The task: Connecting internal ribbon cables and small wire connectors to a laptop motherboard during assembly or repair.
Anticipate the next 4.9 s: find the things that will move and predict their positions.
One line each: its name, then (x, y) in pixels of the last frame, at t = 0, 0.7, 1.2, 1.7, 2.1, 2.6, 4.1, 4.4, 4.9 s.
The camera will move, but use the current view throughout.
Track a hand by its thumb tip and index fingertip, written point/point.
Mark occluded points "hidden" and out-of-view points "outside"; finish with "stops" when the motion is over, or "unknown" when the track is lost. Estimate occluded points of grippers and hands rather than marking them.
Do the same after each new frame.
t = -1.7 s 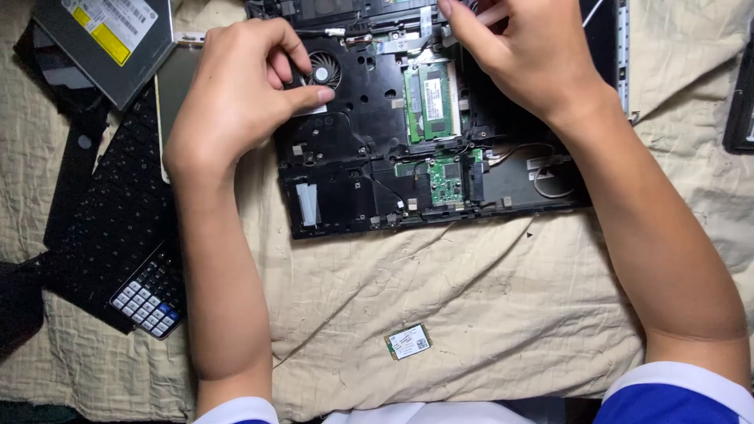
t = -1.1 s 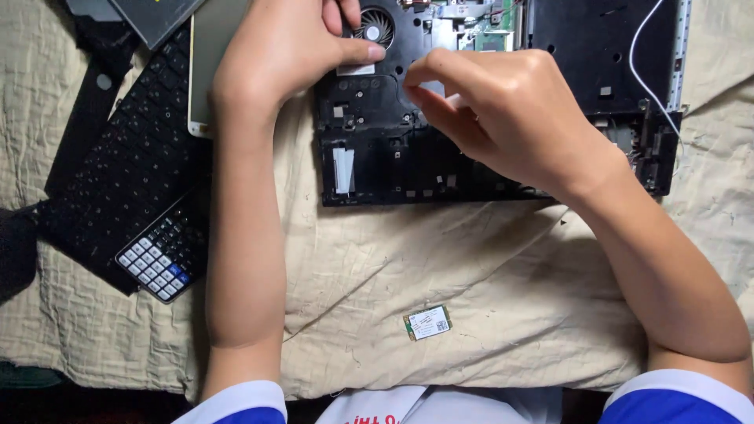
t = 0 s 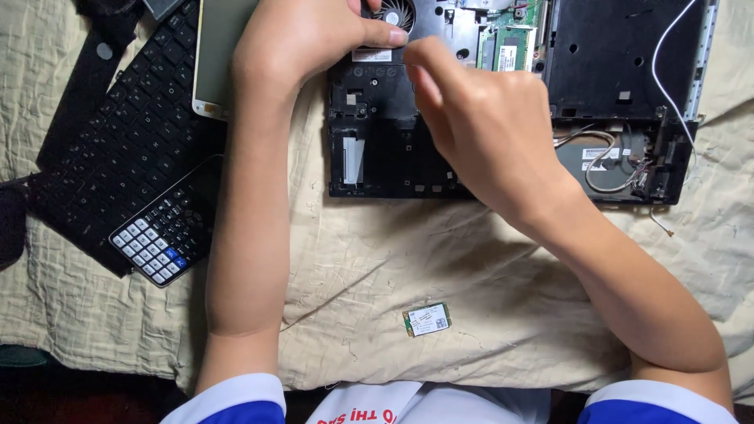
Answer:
right hand: (420, 70)/(417, 67) (435, 95)/(391, 62) (424, 106)/(425, 89) (415, 79)/(421, 77) (431, 80)/(406, 52) (436, 89)/(413, 43) (469, 70)/(441, 83) (459, 79)/(459, 89) (446, 101)/(409, 69)

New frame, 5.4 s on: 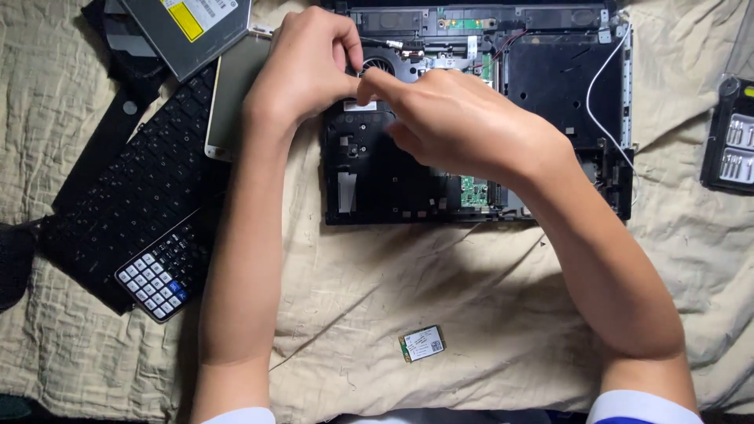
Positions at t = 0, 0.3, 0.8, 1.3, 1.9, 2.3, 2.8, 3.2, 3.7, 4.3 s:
left hand: (360, 92)/(355, 74) (386, 97)/(354, 74) (380, 98)/(354, 75) (384, 98)/(355, 73) (361, 110)/(358, 62) (352, 101)/(336, 48) (298, 83)/(313, 88) (300, 93)/(310, 88) (316, 94)/(316, 91) (336, 99)/(315, 86)
right hand: (406, 129)/(371, 95) (382, 127)/(424, 128) (380, 136)/(392, 101) (409, 131)/(395, 132) (367, 111)/(359, 94) (378, 113)/(359, 96) (354, 98)/(328, 70) (346, 106)/(318, 76) (369, 120)/(311, 75) (373, 120)/(315, 66)

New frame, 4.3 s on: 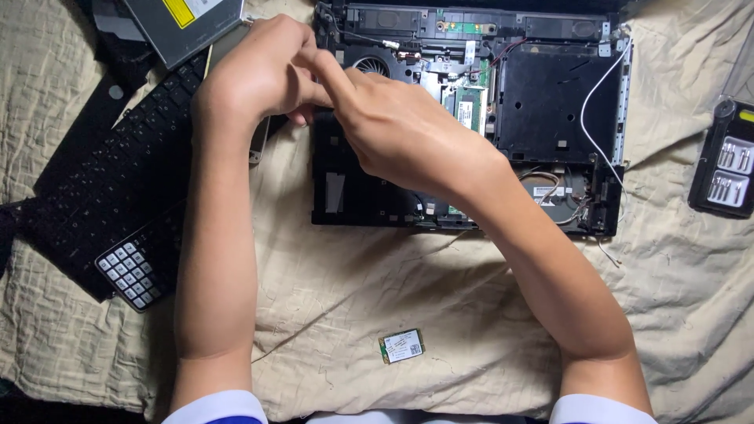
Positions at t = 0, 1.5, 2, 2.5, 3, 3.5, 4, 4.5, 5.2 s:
left hand: (328, 98)/(307, 83) (300, 90)/(308, 78) (306, 96)/(310, 84) (297, 83)/(308, 79) (333, 110)/(309, 78) (297, 101)/(309, 79) (312, 96)/(311, 80) (321, 107)/(310, 82) (331, 107)/(309, 79)
right hand: (363, 123)/(306, 66) (349, 109)/(310, 64) (315, 105)/(340, 83) (343, 109)/(304, 67) (317, 107)/(346, 91) (359, 119)/(322, 105) (341, 103)/(327, 87) (312, 108)/(338, 93) (334, 97)/(362, 100)

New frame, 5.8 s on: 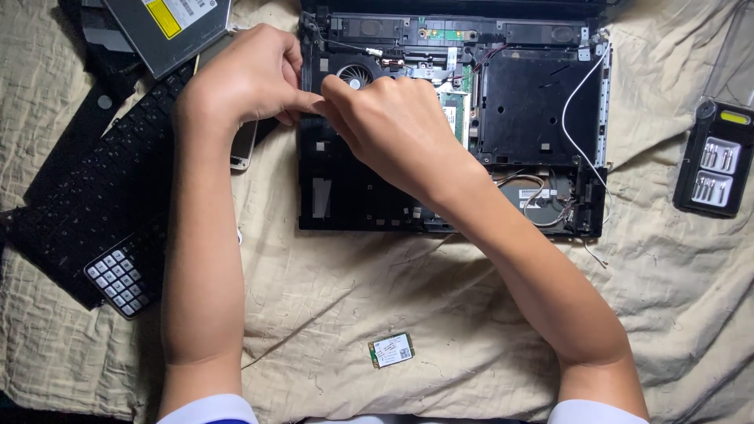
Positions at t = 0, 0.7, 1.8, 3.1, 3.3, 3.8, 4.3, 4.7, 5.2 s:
left hand: (326, 114)/(295, 83) (324, 113)/(295, 84) (309, 108)/(297, 88) (329, 111)/(296, 84) (334, 111)/(296, 80) (331, 113)/(293, 86) (329, 112)/(292, 84) (331, 114)/(293, 86) (326, 109)/(292, 88)
right hand: (326, 102)/(351, 105) (312, 128)/(343, 113) (342, 118)/(322, 103) (347, 134)/(344, 137) (306, 148)/(347, 148) (331, 146)/(277, 118) (323, 130)/(307, 104) (326, 142)/(297, 133) (350, 163)/(296, 134)

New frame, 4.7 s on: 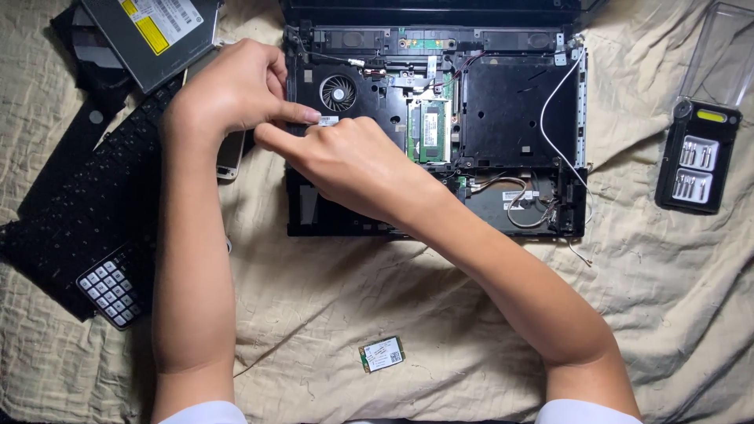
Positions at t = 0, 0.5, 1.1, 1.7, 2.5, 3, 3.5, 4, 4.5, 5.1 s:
left hand: (317, 122)/(279, 96) (312, 117)/(278, 98) (307, 111)/(283, 98) (287, 113)/(279, 98) (300, 121)/(281, 100) (303, 117)/(281, 98) (320, 123)/(278, 97) (303, 116)/(281, 101) (303, 120)/(282, 99) (324, 122)/(279, 94)
right hand: (310, 149)/(281, 141) (333, 168)/(279, 142) (315, 147)/(285, 130) (296, 140)/(284, 109) (301, 134)/(323, 125) (296, 140)/(282, 102) (298, 150)/(304, 128) (322, 163)/(275, 136) (308, 160)/(277, 110) (302, 153)/(315, 144)

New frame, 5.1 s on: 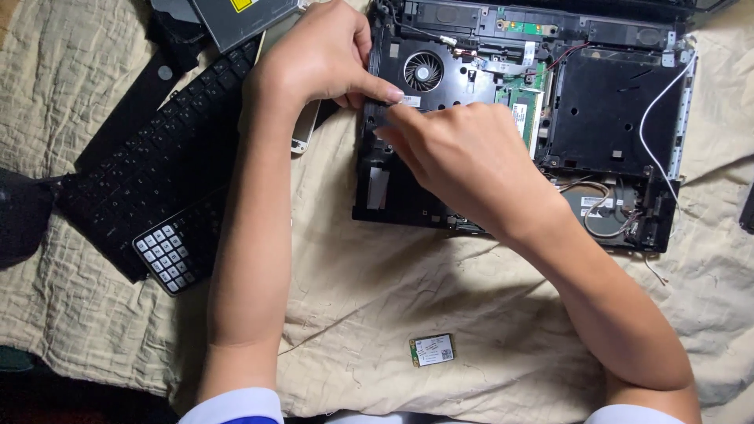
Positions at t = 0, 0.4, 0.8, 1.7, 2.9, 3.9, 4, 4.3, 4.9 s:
white precision screwdriver: hidden hidden hidden hidden (651, 117) (654, 295) (652, 294) (659, 294) (686, 261)
left hand: (400, 100)/(359, 65) (400, 99)/(362, 63) (401, 98)/(363, 61) (401, 105)/(366, 71) (391, 39)/(377, 64) (485, 160)/(474, 173) (486, 159)/(474, 168) (479, 154)/(469, 171) (462, 68)/(453, 54)
right hand: (387, 131)/(402, 122) (398, 131)/(402, 121) (410, 141)/(388, 119) (416, 138)/(389, 111) (590, 122)/(602, 119) (646, 284)/(639, 281) (653, 285)/(639, 281) (679, 288)/(646, 284) (660, 243)/(629, 251)

